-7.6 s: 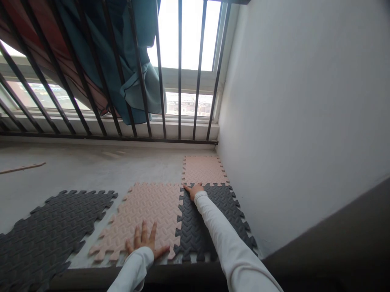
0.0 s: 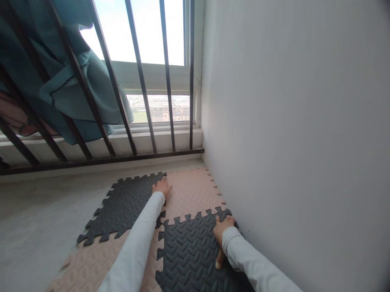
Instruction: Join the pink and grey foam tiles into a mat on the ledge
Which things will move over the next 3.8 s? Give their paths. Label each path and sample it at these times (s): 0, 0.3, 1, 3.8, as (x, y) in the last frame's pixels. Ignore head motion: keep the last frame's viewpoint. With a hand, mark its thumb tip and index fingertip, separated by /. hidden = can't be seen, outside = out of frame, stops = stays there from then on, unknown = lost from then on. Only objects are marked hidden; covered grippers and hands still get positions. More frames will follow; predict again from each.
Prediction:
left hand: (171, 185)/(168, 179) (169, 185)/(168, 181) (169, 183)/(167, 182) outside

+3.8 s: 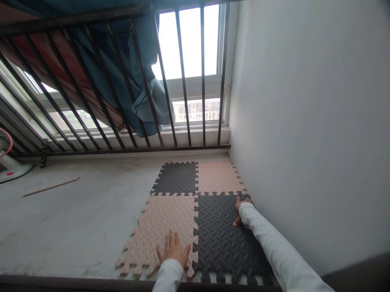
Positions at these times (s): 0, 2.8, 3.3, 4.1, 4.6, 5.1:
pink foam tile: (165, 230) (165, 230) (165, 230) (154, 221) (164, 233) (162, 226)
right hand: (237, 227)/(236, 196) (238, 280)/(240, 255) (239, 281)/(241, 256) (239, 280)/(237, 240) stops

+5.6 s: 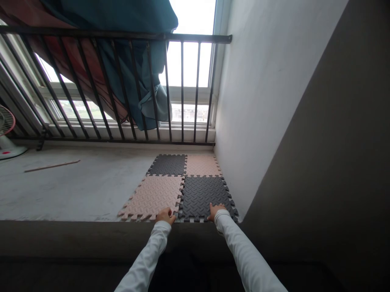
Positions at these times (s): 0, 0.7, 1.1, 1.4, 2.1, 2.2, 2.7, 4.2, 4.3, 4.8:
grey foam tile: (168, 165) (168, 165) (168, 165) (168, 165) (168, 165) (168, 165) (169, 161) (149, 196) (156, 188) (156, 188)
pink foam tile: (155, 196) (149, 198) (129, 210) (138, 207) (146, 202) (146, 202) (146, 202) hidden hidden hidden
left hand: (172, 215)/(171, 216) (156, 223)/(156, 225) (112, 244)/(110, 247) (138, 239)/(138, 243) (175, 182)/(175, 183) (176, 179)/(176, 180) (178, 171)/(178, 171) (162, 220)/(159, 228) (161, 221)/(159, 227) (183, 182)/(183, 178)

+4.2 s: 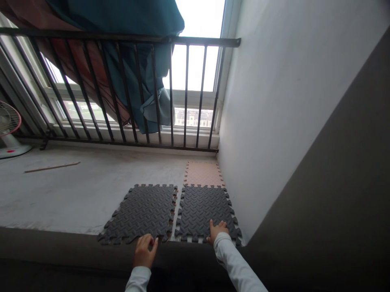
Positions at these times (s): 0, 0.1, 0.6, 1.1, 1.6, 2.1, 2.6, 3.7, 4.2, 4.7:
grey foam tile: (143, 213) (151, 203) (151, 203) (151, 203) (151, 203) (151, 203) hidden hidden hidden hidden
pink foam tile: (204, 174) (204, 174) (204, 174) (204, 171) (208, 161) (188, 149) (141, 209) (111, 216) stops
grey foam tile: (207, 212) (207, 212) (207, 212) (207, 212) (207, 212) (207, 212) (207, 212) (205, 206) (142, 219) (148, 214)
left hand: (156, 237)/(153, 246) (156, 238)/(153, 245) (182, 191)/(183, 187) (187, 179)/(187, 177) (196, 158)/(193, 156) (173, 136)/(168, 134) (115, 231)/(111, 227) outside unknown
right hand: (208, 240)/(212, 220) (208, 241)/(211, 220) (209, 244)/(211, 221) (207, 246)/(211, 223) (208, 245)/(211, 222) (209, 242)/(211, 221) (209, 239)/(213, 222) (191, 210)/(197, 207) (115, 247)/(127, 234) (177, 229)/(183, 220)

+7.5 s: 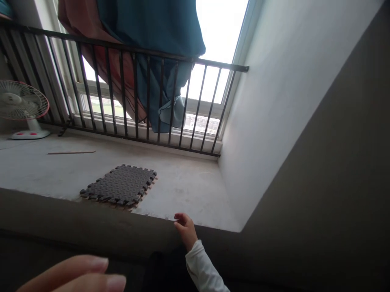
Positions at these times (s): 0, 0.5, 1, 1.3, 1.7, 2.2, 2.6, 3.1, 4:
grey foam tile: (121, 185) (121, 185) (121, 185) (121, 185) (121, 185) (122, 185) (141, 189) (173, 208) (190, 208)
right hand: (175, 223)/(175, 216) (180, 237)/(180, 229) (187, 227)/(182, 221) (184, 226)/(180, 222) (180, 228)/(176, 225) (181, 228)/(177, 224) (190, 226)/(186, 223) (202, 237)/(200, 234) (195, 234)/(199, 222)

